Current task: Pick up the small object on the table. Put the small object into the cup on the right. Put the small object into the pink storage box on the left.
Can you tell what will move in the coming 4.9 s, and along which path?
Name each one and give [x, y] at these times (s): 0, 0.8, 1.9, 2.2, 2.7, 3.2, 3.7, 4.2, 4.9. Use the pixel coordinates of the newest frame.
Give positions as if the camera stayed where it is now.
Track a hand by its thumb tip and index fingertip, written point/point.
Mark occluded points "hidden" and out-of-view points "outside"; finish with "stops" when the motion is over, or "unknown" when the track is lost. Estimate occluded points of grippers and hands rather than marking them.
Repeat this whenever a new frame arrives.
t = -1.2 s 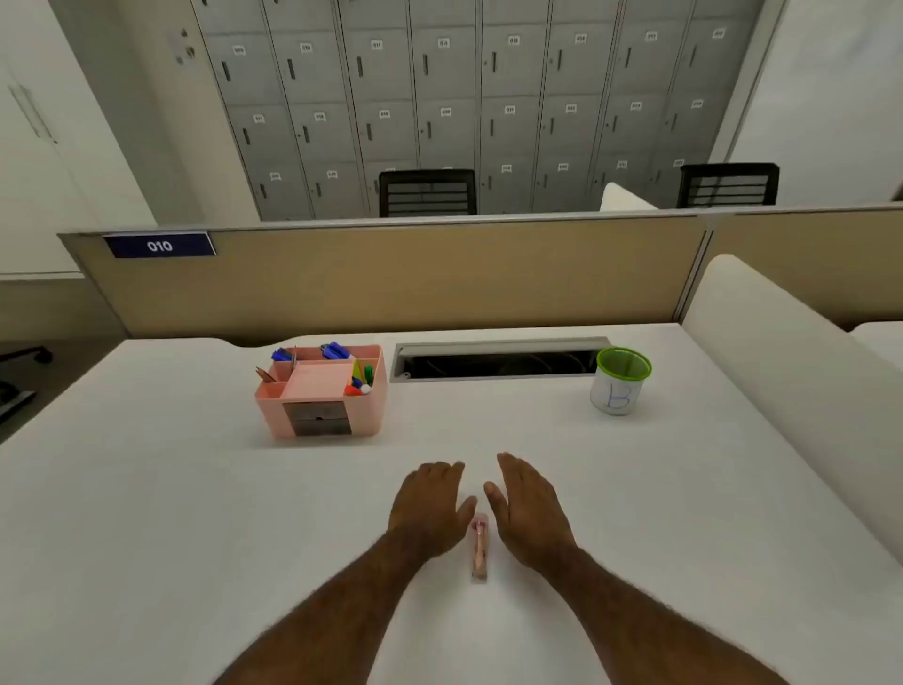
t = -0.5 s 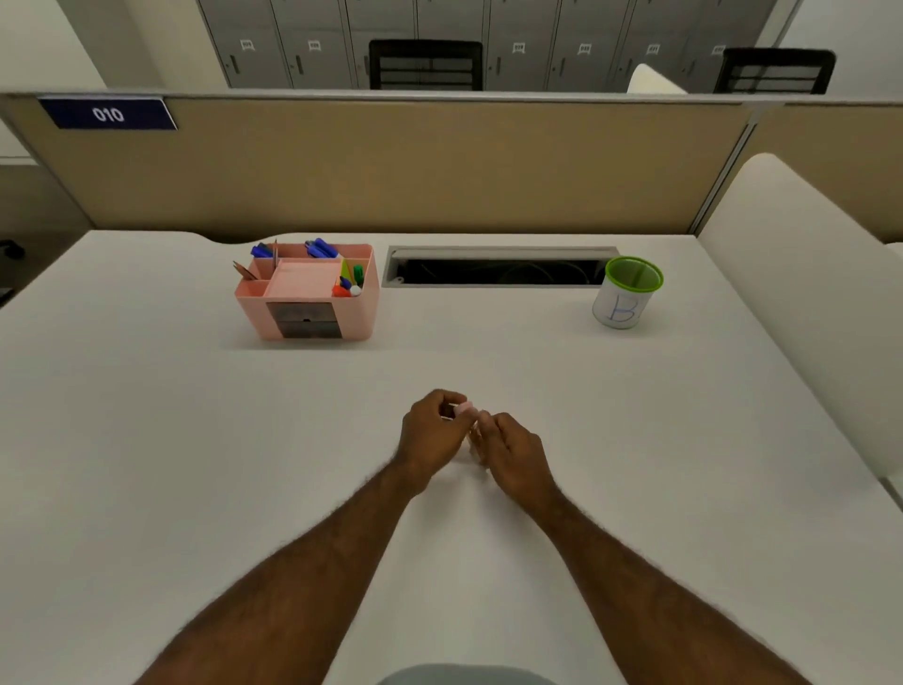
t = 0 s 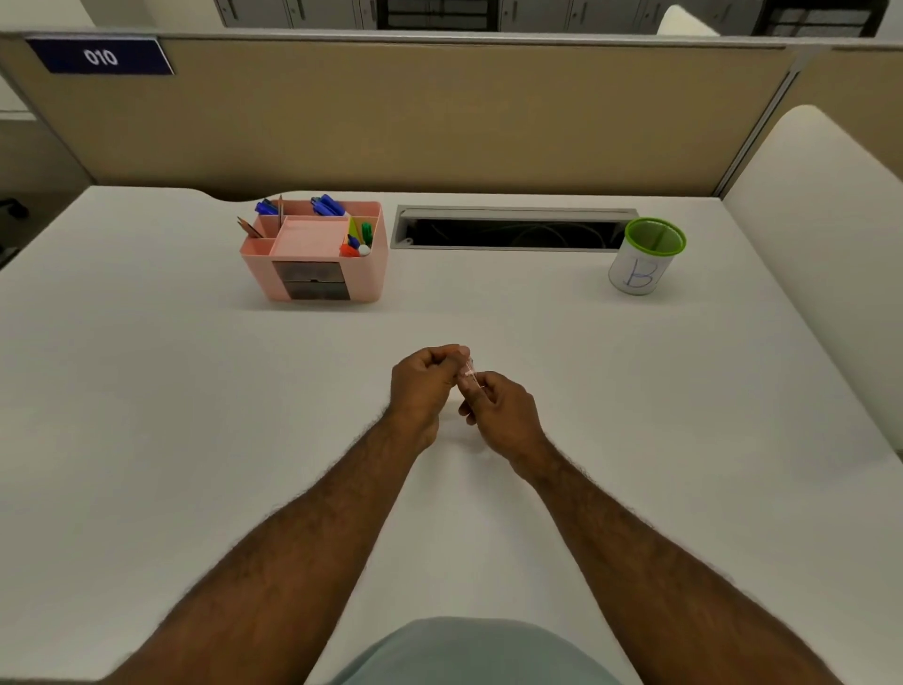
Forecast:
small clear pinkish tube: [470, 376] [468, 361] [682, 219] [663, 234] [673, 205] [547, 272] [476, 333] [475, 331] [464, 326]
left hand: [466, 356]/[464, 354] [457, 336]/[456, 331] [445, 331]/[444, 334] [445, 332]/[443, 337] [445, 330]/[443, 334] [451, 323]/[447, 322] [462, 313]/[456, 309] [463, 317]/[458, 315] [449, 315]/[449, 312]
right hand: [464, 374]/[459, 388] [466, 369]/[465, 377] [684, 225]/[690, 222] [674, 237]/[681, 228] [682, 210]/[693, 200] [547, 294]/[554, 287] [485, 347]/[490, 337] [478, 341]/[485, 329] [466, 341]/[472, 328]

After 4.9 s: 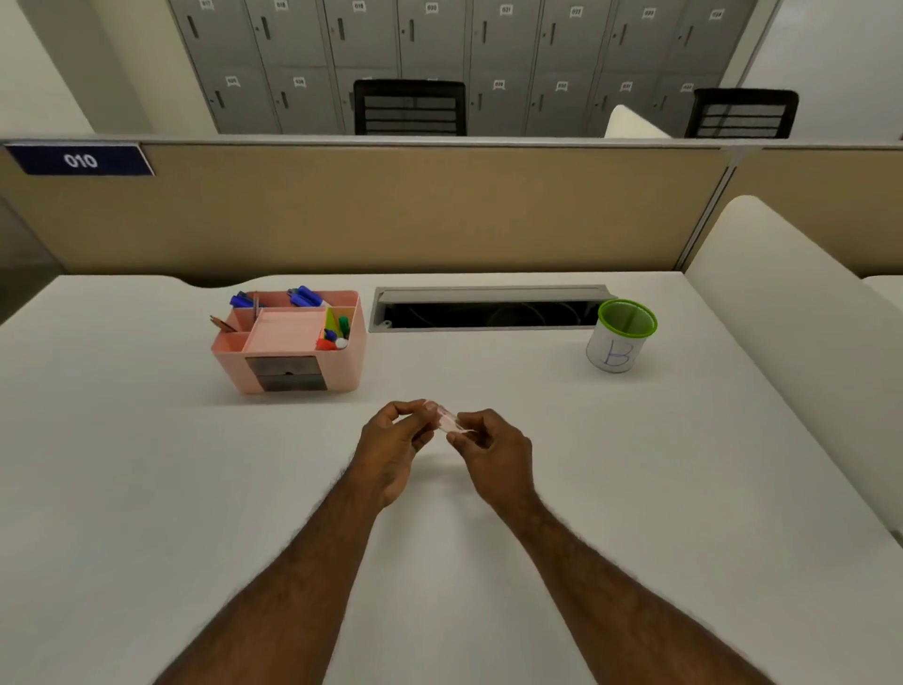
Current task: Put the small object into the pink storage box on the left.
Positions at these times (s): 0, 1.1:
small clear pinkish tube: [447, 421] [321, 298]
left hand: [431, 410]/[431, 405] [298, 357]/[261, 332]
right hand: [449, 437]/[456, 422] [323, 305]/[329, 291]

